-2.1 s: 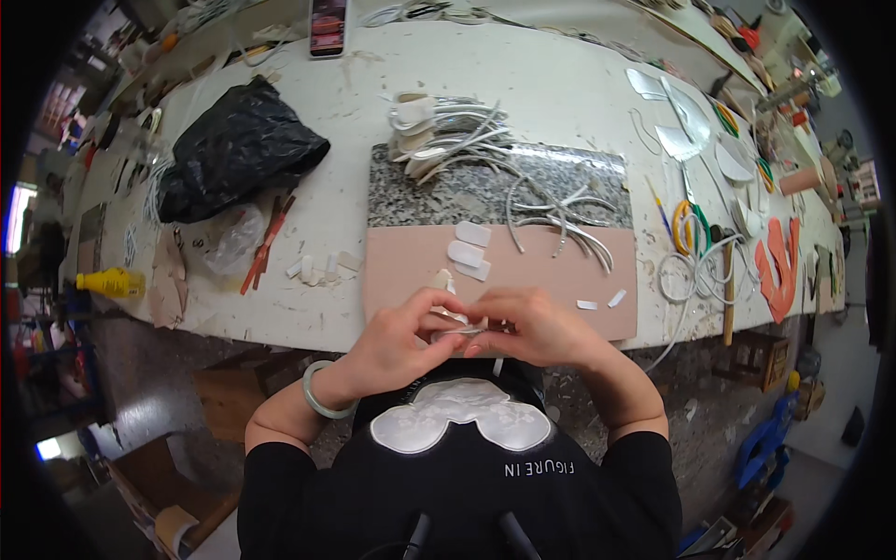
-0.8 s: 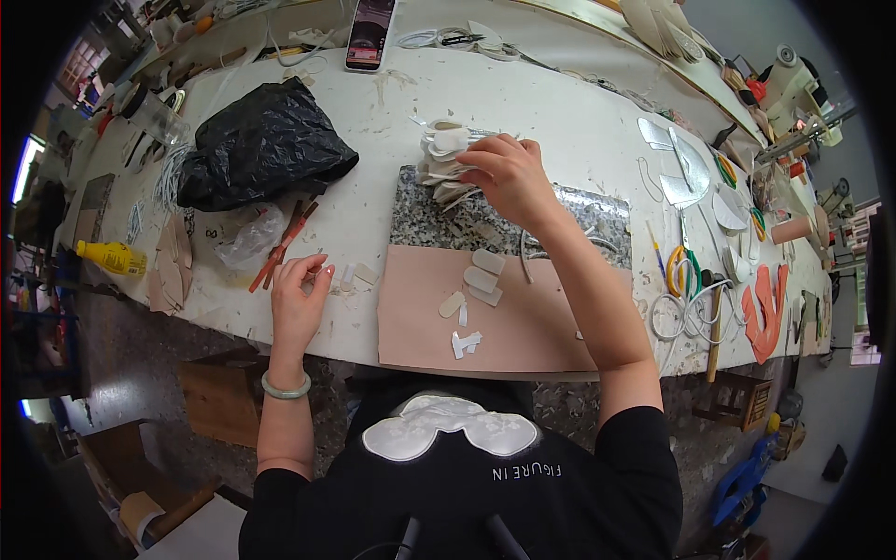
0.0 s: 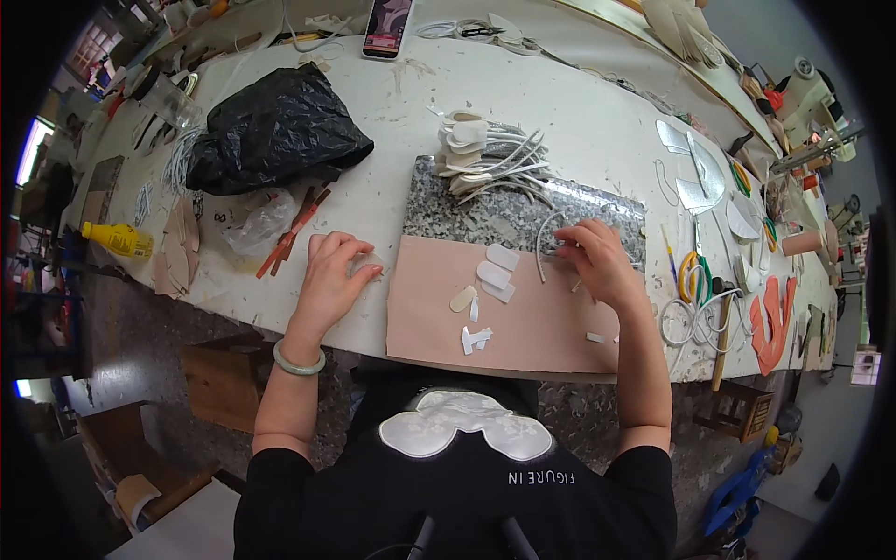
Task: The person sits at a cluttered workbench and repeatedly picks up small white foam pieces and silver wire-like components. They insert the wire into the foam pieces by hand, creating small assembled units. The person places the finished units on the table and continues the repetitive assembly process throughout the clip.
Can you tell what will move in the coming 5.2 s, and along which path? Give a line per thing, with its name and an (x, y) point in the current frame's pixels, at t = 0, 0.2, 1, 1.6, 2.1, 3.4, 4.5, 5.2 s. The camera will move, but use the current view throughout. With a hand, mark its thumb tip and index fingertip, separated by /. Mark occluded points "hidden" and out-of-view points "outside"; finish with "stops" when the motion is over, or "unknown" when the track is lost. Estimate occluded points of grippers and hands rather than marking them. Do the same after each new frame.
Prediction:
short silver cord: (577, 241) (610, 235) (476, 308) hidden hidden (489, 329) (499, 338) (542, 344)
beige adhesive tab: (462, 298) (462, 298) (453, 306) (447, 321) (477, 315) (473, 327) (473, 335) (516, 340)
left hand: (372, 268)/(365, 251) (400, 282)/(390, 263) (456, 314)/(454, 304) (427, 334)/(438, 328) (441, 341)/(448, 338) (458, 334)/(467, 320) (470, 339)/(477, 324) (494, 279)/(499, 261)
right hand: (569, 251)/(565, 237) (605, 236)/(599, 228) (491, 321)/(474, 302) (456, 334)/(444, 320) (487, 325)/(485, 320) (497, 341)/(493, 325) (491, 349)/(493, 338) (536, 351)/(540, 343)

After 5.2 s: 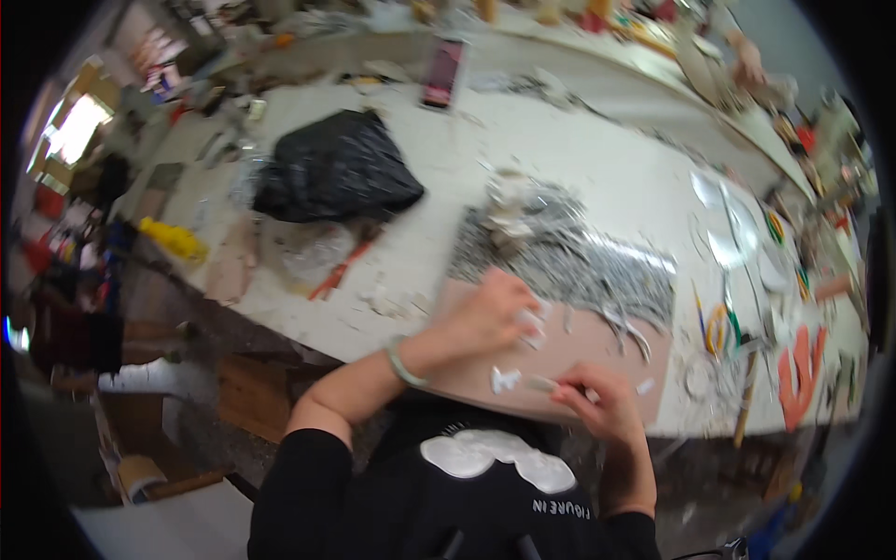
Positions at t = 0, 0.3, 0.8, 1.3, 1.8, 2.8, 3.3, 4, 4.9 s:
short silver cord: (563, 386) (569, 378) (553, 362) (530, 369) (529, 368) (519, 354) (533, 200) hidden hidden
short silver cord: (575, 285) (575, 285) (575, 285) (575, 285) (575, 285) (575, 285) (575, 285) (570, 306) (636, 272)
beige adhesive tab: (542, 384) (547, 375) (530, 364) (506, 368) (510, 367) hidden hidden hidden hidden
white rounded foam piece: (522, 318) (522, 317) (522, 315) (501, 367) (505, 367) (504, 352) (505, 195) hidden hidden
left hand: (524, 324)/(530, 308) (534, 320)/(536, 308) (506, 316)/(521, 300) (496, 353)/(519, 349) (506, 366)/(522, 351) (497, 350)/(508, 332) (416, 308)/(422, 290) (509, 334)/(512, 318) (411, 299)/(403, 290)
right hand: (556, 393)/(561, 386) (556, 383)/(559, 379) (552, 374)/(545, 350) (537, 377)/(537, 364) (537, 376)/(538, 364) (528, 365)/(527, 352) (538, 213)/(536, 200) (581, 317)/(567, 310) (686, 273)/(696, 251)

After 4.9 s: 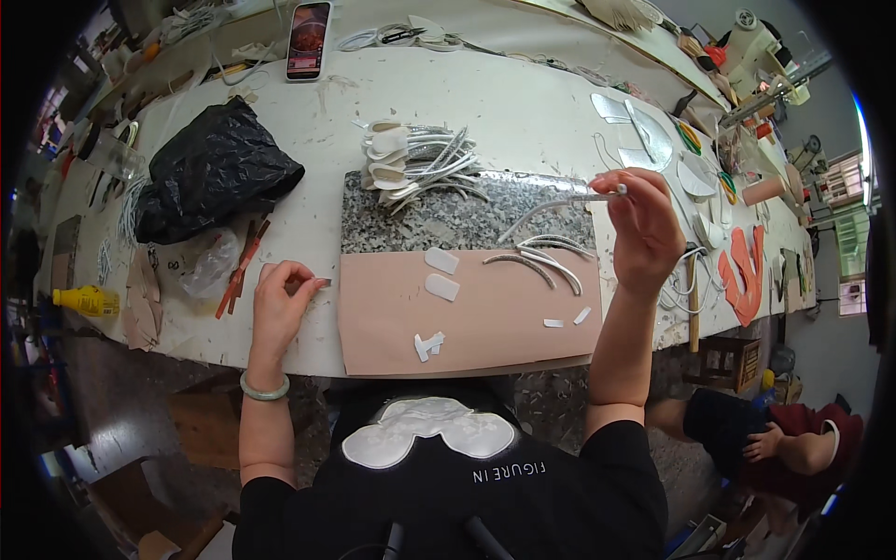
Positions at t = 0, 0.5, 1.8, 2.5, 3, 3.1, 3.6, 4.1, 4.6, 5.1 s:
short silver cord: (549, 206) (565, 256) (510, 350) (565, 328) (505, 353) (497, 357) (456, 327) (454, 335) (450, 341) (487, 340)
beige adhesive tab: (322, 283) hidden (473, 311) (453, 311) (457, 335) (455, 334) (443, 329) (441, 335) (440, 340) (466, 336)
left hand: (316, 284)/(306, 276) (410, 273)/(413, 256) (456, 315)/(469, 313) (424, 314)/(435, 319) (440, 340)/(438, 312) (441, 350)/(440, 316) (428, 338)/(432, 325) (426, 335)/(430, 327) (429, 342)/(431, 334) (418, 264)/(421, 244)
right hand: (608, 197)/(615, 173) (624, 204)/(621, 195) (495, 328)/(485, 306) (511, 322)/(508, 324) (470, 350)/(471, 330) (467, 347)/(466, 321) (469, 331)/(462, 329) (464, 337)/(459, 337) (457, 347)/(453, 342) (477, 340)/(478, 340)

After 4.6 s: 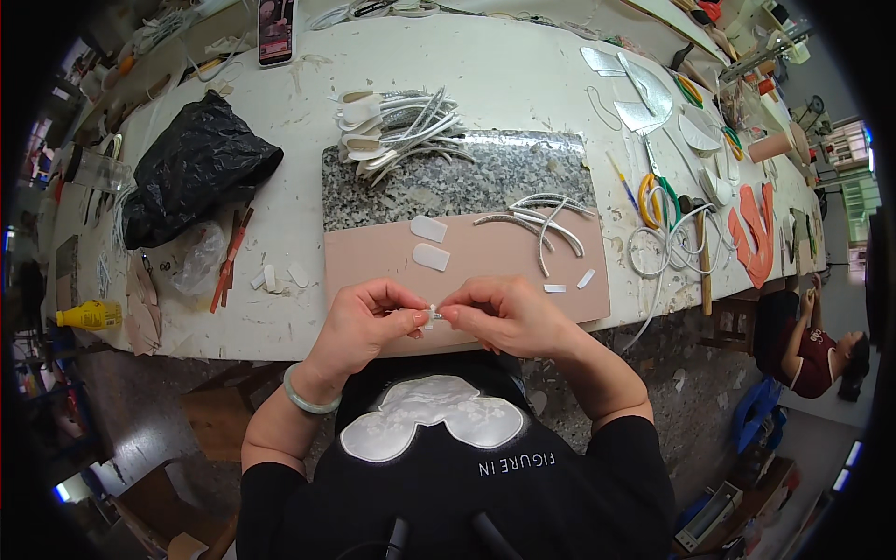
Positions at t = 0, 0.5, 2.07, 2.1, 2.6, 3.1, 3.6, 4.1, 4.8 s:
short silver cord: (440, 314) (478, 310) (453, 301) (453, 301) (451, 299) (447, 299) (433, 295) (386, 98) hidden
beige adhesive tab: (427, 314) (452, 307) (427, 300) (427, 300) (427, 297) (426, 296) hidden hidden hidden
white rounded foam piece: (428, 228) (428, 228) (419, 293) (419, 293) (420, 295) (419, 296) (412, 294) (358, 99) hidden
left hand: (420, 316)/(422, 307) (403, 234)/(406, 213) (410, 302)/(423, 266) (410, 303)/(423, 266) (414, 314)/(423, 265) (419, 302)/(420, 266) (402, 307)/(403, 273) (292, 273)/(280, 242) (298, 264)/(293, 247)
right hand: (448, 320)/(446, 315) (470, 311)/(472, 311) (460, 306)/(465, 303) (460, 306)/(465, 303) (456, 305)/(466, 302) (452, 306)/(460, 302) (426, 311)/(427, 294) (382, 122)/(375, 114) (500, 222)/(504, 206)

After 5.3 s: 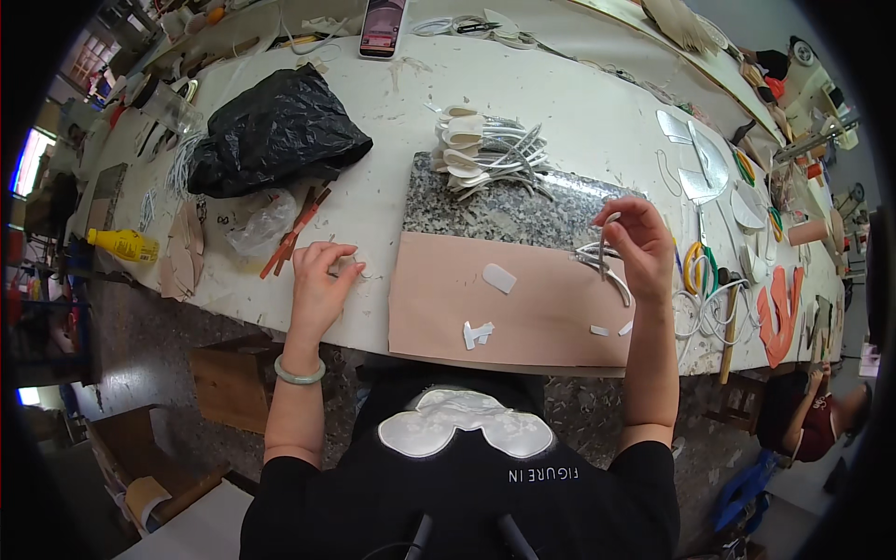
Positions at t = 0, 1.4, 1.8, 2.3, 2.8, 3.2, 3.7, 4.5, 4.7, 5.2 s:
short silver cord: (605, 238) (526, 332) (510, 343) (553, 345) (523, 332) (501, 322) (499, 325) (544, 332) (546, 331) (523, 325)
beige adhesive tab: (340, 265) (474, 290) (480, 297) (486, 311) (480, 315) (488, 325) (488, 326) (520, 326) (522, 328) (492, 327)
white rounded foam piece: (498, 277) (498, 277) (498, 277) (498, 277) (498, 277) (498, 277) (498, 277) (506, 281) (507, 277) (496, 319)
left hand: (358, 267)/(349, 252) (461, 297)/(473, 291) (467, 305)/(478, 300) (464, 308)/(471, 308) (465, 318)/(472, 303) (475, 332)/(482, 321) (474, 325)/(481, 317) (497, 289)/(508, 270) (499, 285)/(510, 271) (497, 301)/(505, 307)
right hand: (605, 229)/(605, 216) (499, 305)/(495, 283) (500, 313)/(493, 298) (504, 331)/(512, 315) (520, 319)/(524, 274) (512, 326)/(506, 319) (513, 329)/(507, 321) (538, 338)/(537, 335) (541, 338)/(534, 328) (530, 328)/(533, 301)

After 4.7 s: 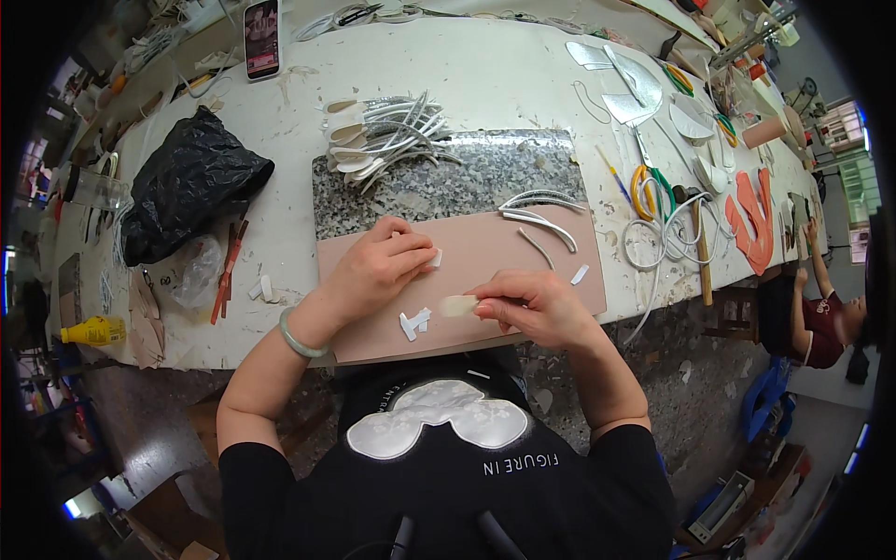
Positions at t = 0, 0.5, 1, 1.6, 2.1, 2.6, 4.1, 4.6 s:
short silver cord: (483, 302) (451, 304) (443, 309) (434, 304) (379, 148) (379, 105) hidden hidden
beige adhesive tab: (458, 305) (421, 314) (420, 321) (421, 306) hidden hidden hidden hidden
white rounded foam piece: (430, 258) (421, 305) (414, 317) (413, 308) (339, 158) (342, 112) hidden hidden
left hand: (426, 267)/(432, 249) (417, 287)/(432, 290) (416, 298)/(432, 300) (414, 310)/(421, 300) (296, 235)/(289, 199) (287, 300)/(270, 284) (201, 211)/(200, 205) (198, 145)/(204, 137)
right hand: (478, 311)/(470, 303) (458, 306)/(455, 276) (453, 309)/(457, 282) (444, 307)/(449, 280) (382, 149)/(385, 140) (384, 105)/(386, 91) (487, 110)/(479, 70) (527, 226)/(525, 205)

